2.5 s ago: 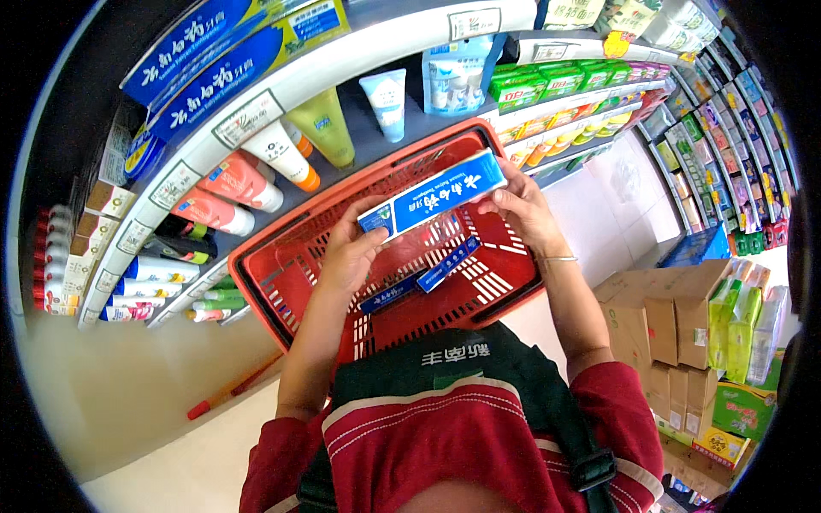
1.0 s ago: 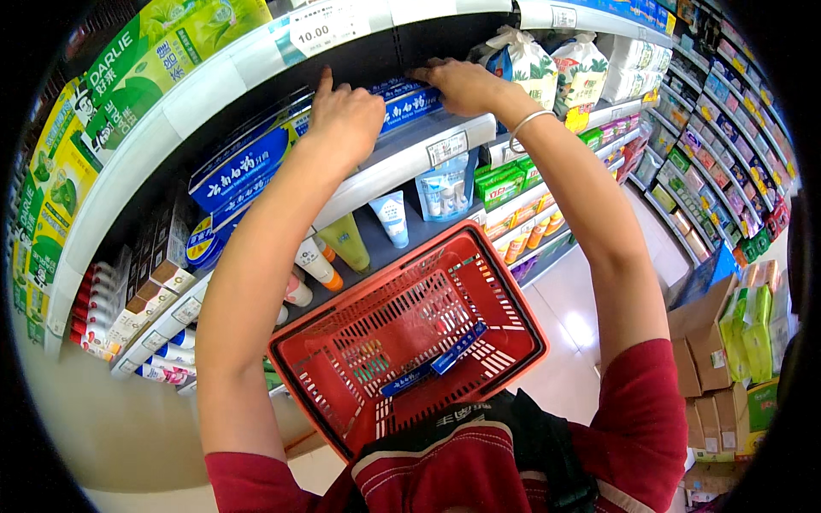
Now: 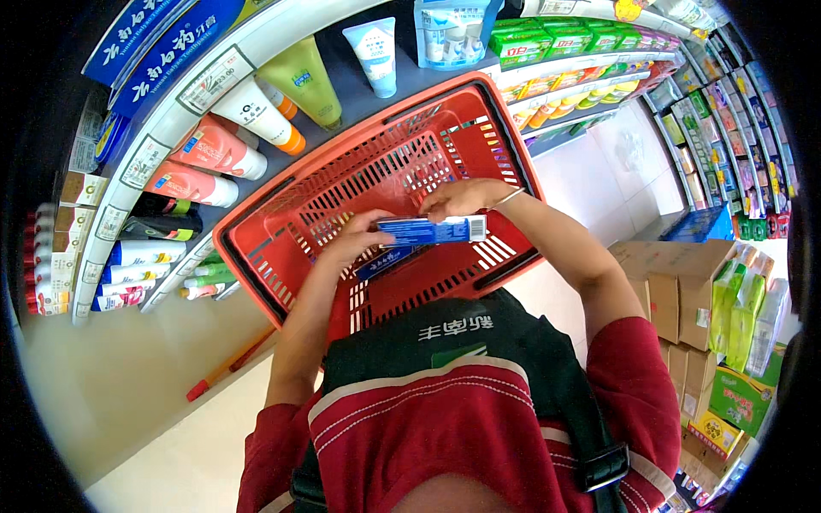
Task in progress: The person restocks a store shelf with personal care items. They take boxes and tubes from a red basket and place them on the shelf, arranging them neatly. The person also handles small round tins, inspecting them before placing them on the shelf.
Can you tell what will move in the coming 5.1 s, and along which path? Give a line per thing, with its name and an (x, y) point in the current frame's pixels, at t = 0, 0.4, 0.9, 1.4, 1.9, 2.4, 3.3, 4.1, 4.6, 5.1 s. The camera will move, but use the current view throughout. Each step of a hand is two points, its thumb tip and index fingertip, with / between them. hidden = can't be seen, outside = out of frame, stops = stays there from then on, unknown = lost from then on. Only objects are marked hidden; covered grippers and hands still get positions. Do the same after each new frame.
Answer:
blue toothpaste box: (431, 231) (408, 220) (409, 213) outside outside hidden hidden outside stops
blue toothpaste box: (387, 260) (387, 260) (387, 260) (387, 260) (387, 260) (387, 260) (400, 258) (405, 193) outside outside
left hand: (401, 244)/(401, 222) (361, 225)/(358, 185) (362, 219)/(357, 181) (386, 59)/outside (385, 95)/(363, 27) (374, 196)/(372, 178) (377, 280)/(375, 259) (360, 182)/(383, 183) (470, 93)/(462, 26) (462, 42)/outside
right hand: (434, 226)/(429, 220) (434, 215)/(433, 231) (455, 232)/(447, 214) outside outside (401, 63)/(401, 29) (419, 244)/(430, 243) (459, 199)/(445, 167) unknown

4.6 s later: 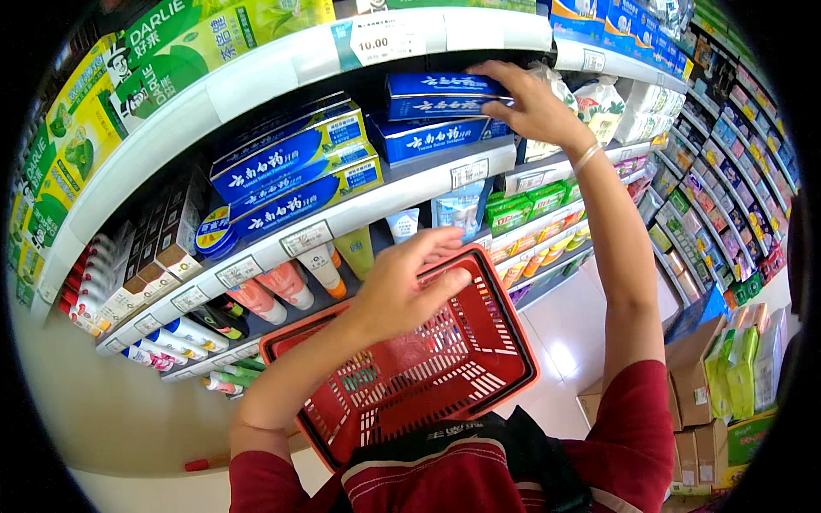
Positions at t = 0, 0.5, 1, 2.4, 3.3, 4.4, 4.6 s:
blue toothpaste box: (446, 96) (433, 108) (431, 108) (422, 102) (420, 112) stops
red plastic shopping basket: (404, 359) (404, 359) (404, 359) (404, 359) (404, 359) (382, 361) (389, 359)
left hand: (462, 276)/(459, 232) (459, 245)/(458, 191) (481, 204)/(467, 147) (484, 224)/(469, 166) (468, 226)/(463, 170) (379, 364)/(364, 341) (305, 387)/(277, 372)
right hand: (488, 103)/(473, 70) (469, 106)/(446, 80) (397, 73)/(395, 42) (426, 108)/(402, 74) (365, 89)/(357, 60) (467, 297)/(459, 282) (504, 301)/(510, 281)

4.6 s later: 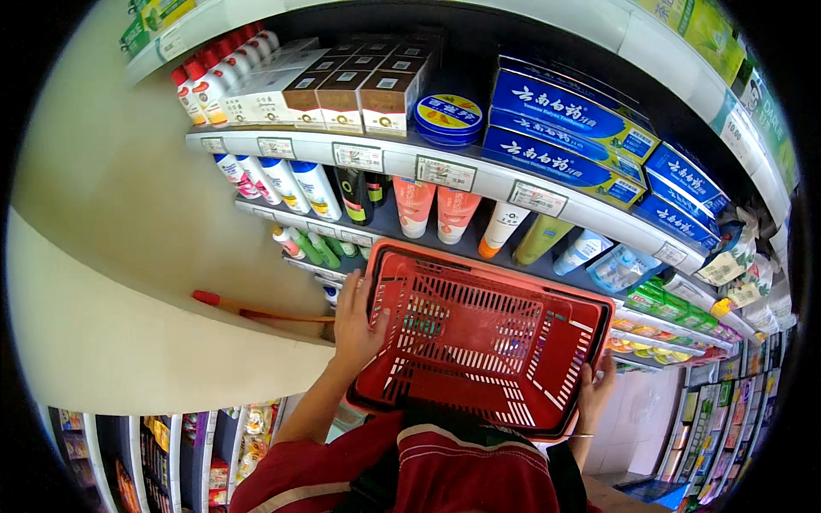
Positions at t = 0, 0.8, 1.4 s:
red plastic shopping basket: (477, 340) (469, 347) (457, 386)
left hand: (387, 309)/(374, 278) (400, 330)/(380, 306) (385, 379)/(373, 360)
right hand: (591, 365)/(606, 352) (570, 400)/(570, 389) (549, 421)/(546, 414)

